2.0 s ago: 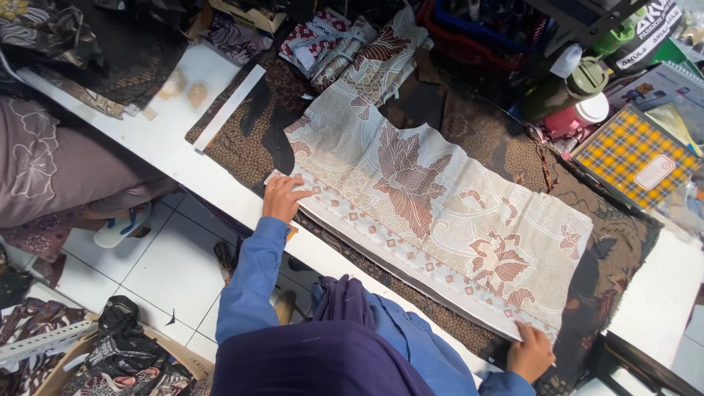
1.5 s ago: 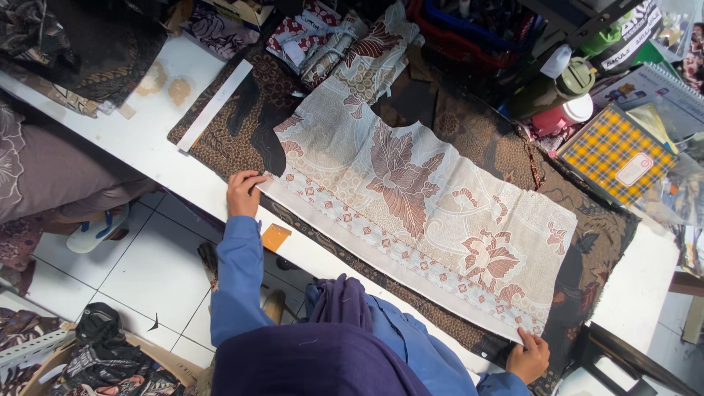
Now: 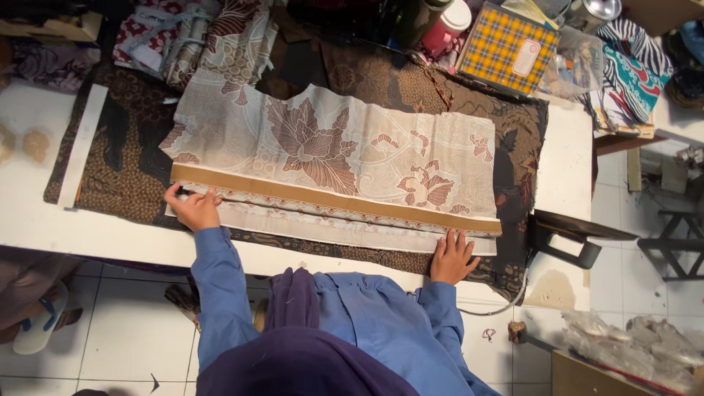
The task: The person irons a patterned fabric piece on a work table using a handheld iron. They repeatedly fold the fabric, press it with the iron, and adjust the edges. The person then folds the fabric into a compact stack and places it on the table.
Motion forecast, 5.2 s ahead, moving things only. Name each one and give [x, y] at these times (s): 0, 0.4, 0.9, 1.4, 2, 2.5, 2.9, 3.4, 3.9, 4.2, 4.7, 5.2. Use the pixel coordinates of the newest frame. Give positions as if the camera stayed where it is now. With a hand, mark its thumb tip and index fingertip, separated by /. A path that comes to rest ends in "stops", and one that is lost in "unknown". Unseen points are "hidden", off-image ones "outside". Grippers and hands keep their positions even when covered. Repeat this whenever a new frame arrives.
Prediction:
beige floral batik fabric piece: [336, 167] [332, 164] [337, 166] [347, 164] [342, 154] [348, 156] [352, 146] [348, 142] [345, 159] [351, 159] [344, 164] [343, 159]
left hand: [213, 188]/[179, 181] [250, 195]/[215, 180] [289, 204]/[257, 187] [283, 201]/[253, 184] [242, 133]/[216, 115] [226, 110]/[190, 96] [180, 104]/[190, 91] [311, 153]/[299, 124] [372, 229]/[370, 198] [375, 240]/[375, 210] [412, 246]/[418, 217] [416, 244]/[421, 216]
right hand: [441, 236]/[451, 226] [470, 236]/[489, 229] [474, 234]/[505, 238] [472, 232]/[510, 232] [476, 166]/[502, 160] [474, 154]/[486, 157] [508, 150]/[515, 146] [419, 167]/[441, 152] [392, 226]/[404, 205] [396, 237]/[406, 217] [450, 235]/[462, 219] [438, 243]/[449, 227]

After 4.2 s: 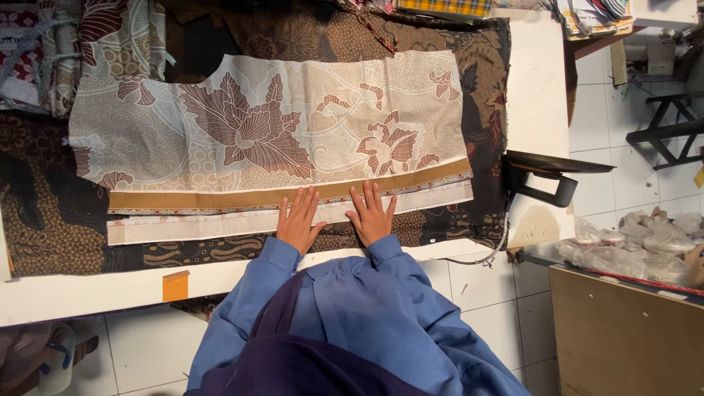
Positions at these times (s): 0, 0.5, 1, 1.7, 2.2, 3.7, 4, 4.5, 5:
beige floral batik fabric piece: [275, 141] [271, 148] [267, 142] [265, 141] [269, 147] [291, 138] [287, 138] [278, 132] [283, 141]
gray handheld electric iron: [547, 176] [547, 176] [547, 176] [547, 176] [547, 176] [547, 176] [547, 176] [547, 176] [508, 177]
left hand: [324, 222]/[315, 191] [365, 218]/[365, 186] [369, 214]/[368, 183] [380, 221]/[386, 191] [377, 221]/[381, 194] [429, 207]/[431, 181] [431, 206]/[435, 183] [434, 205]/[437, 181] [432, 203]/[430, 182]
right hand: [348, 211]/[354, 187] [407, 193]/[416, 174] [397, 204]/[404, 185] [430, 190]/[448, 175] [435, 193]/[451, 180] [439, 201]/[445, 183] [439, 200]/[444, 184] [508, 202]/[531, 200] [505, 184]/[519, 170]

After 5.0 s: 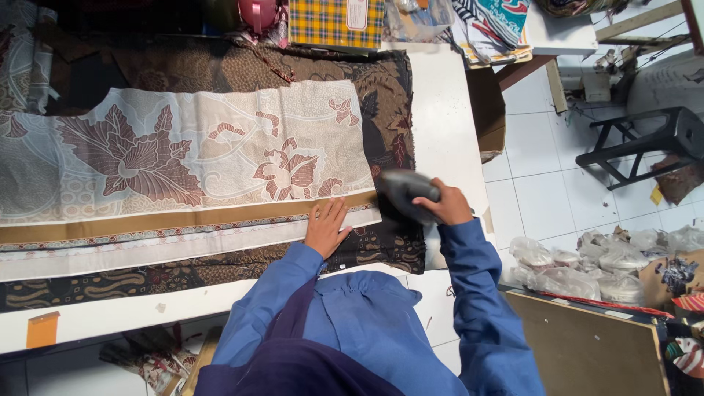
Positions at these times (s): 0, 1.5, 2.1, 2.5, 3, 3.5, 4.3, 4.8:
gray handheld electric iron: [412, 195] [385, 193] [362, 191] [343, 195] [337, 195] [320, 198] [298, 200] [279, 205]
left hand: [349, 227]/[345, 206] [302, 217]/[299, 203] [278, 220]/[269, 206] [277, 218]/[269, 204] [248, 224]/[242, 211] [253, 226]/[247, 209] [213, 224]/[204, 212] [218, 221]/[209, 212]
right hand: [415, 201]/[430, 186] [362, 199]/[372, 189] [337, 203]/[347, 192] [322, 203]/[332, 194] [317, 210]/[326, 198] [296, 211]/[308, 199] [277, 211]/[289, 201] [260, 215]/[274, 205]

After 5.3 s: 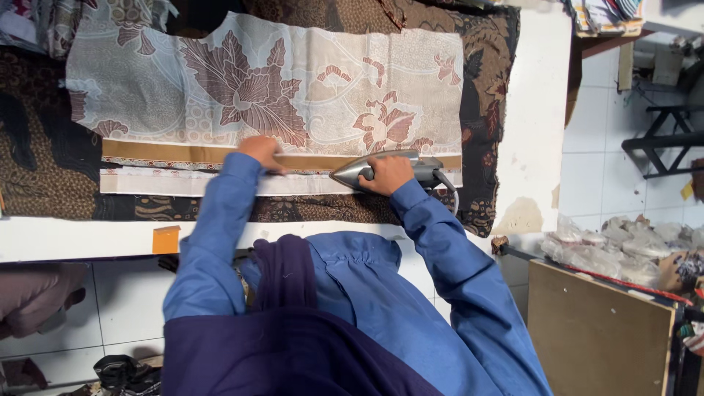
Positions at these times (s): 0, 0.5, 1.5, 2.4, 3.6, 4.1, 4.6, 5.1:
beige floral batik fabric piece: [273, 107] [272, 105] [266, 105] [262, 104] [270, 109] [273, 110] [269, 106] [258, 105]
gray handheld electric iron: [385, 173] [375, 173] [355, 165] [336, 172] [311, 163] [306, 159] [294, 165] [264, 170]
left hand: [288, 174]/[282, 158] [275, 173]/[272, 152] [275, 177]/[275, 156] [252, 173]/[253, 156] [241, 166]/[239, 151] [238, 172]/[239, 157] [207, 174]/[205, 158] [181, 166]/[177, 152]
right hand: [360, 178]/[371, 165] [348, 172]/[362, 161] [329, 169]/[343, 156] [310, 176]/[324, 166] [282, 169]/[296, 158] [277, 165]/[293, 158] [267, 172]/[282, 162] [237, 174]/[253, 164]

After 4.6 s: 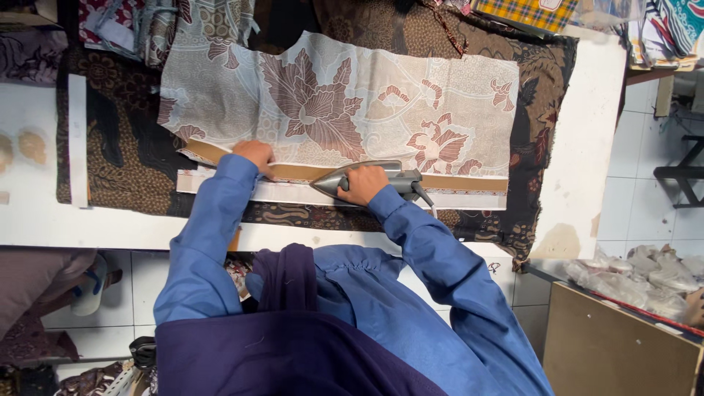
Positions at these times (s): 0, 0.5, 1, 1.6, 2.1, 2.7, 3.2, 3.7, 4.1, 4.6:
gray handheld electric iron: [364, 183] [339, 186] [332, 188] [335, 190] [334, 188] [315, 185] [309, 177] [287, 180] [274, 179] [260, 178]
left hand: [274, 180]/[272, 164] [256, 172]/[251, 158] [206, 175]/[189, 169] [256, 173]/[248, 150] [272, 174]/[268, 160] [252, 179]/[249, 161] [247, 179]/[245, 163] [221, 168]/[213, 149] [216, 163]/[210, 146] [194, 157]/[188, 143]
right hand: [339, 187]/[352, 179] [314, 188]/[328, 179] [307, 189]/[323, 179] [310, 190]/[326, 179] [310, 192]/[326, 180] [290, 185]/[306, 177] [283, 182]/[299, 171] [263, 183]/[281, 177] [247, 178]/[265, 172] [231, 177]/[253, 170]

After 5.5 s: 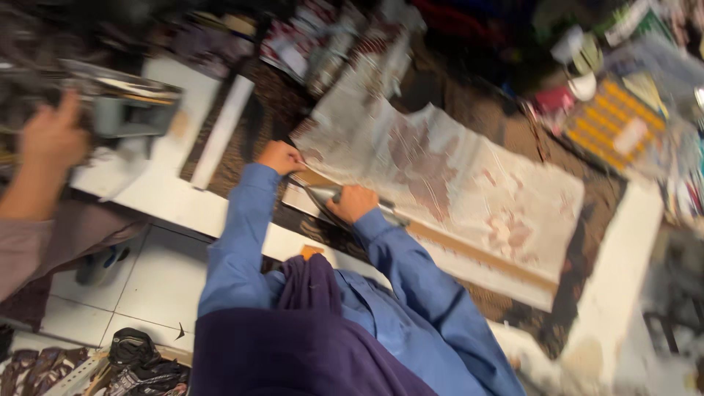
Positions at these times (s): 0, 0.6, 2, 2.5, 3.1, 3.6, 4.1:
beige floral batik fabric piece: [435, 189] [424, 152] [433, 179] [427, 196] [439, 192] [439, 195] [421, 187]
gray handheld electric iron: [352, 206] [327, 178] [397, 225] [577, 335] [648, 364] [644, 354] [644, 354]
left hand: [304, 169]/[300, 162] [283, 188]/[281, 180] [271, 197]/[270, 188] [287, 201]/[287, 193] [396, 242]/[402, 216] [395, 239]/[401, 225] [356, 221]/[331, 208]
right hand: [329, 202]/[348, 198] [315, 173]/[334, 164] [407, 206]/[415, 201] [589, 335]/[584, 348] [652, 376]/[641, 377] [591, 343]/[606, 363] [505, 283]/[499, 274]

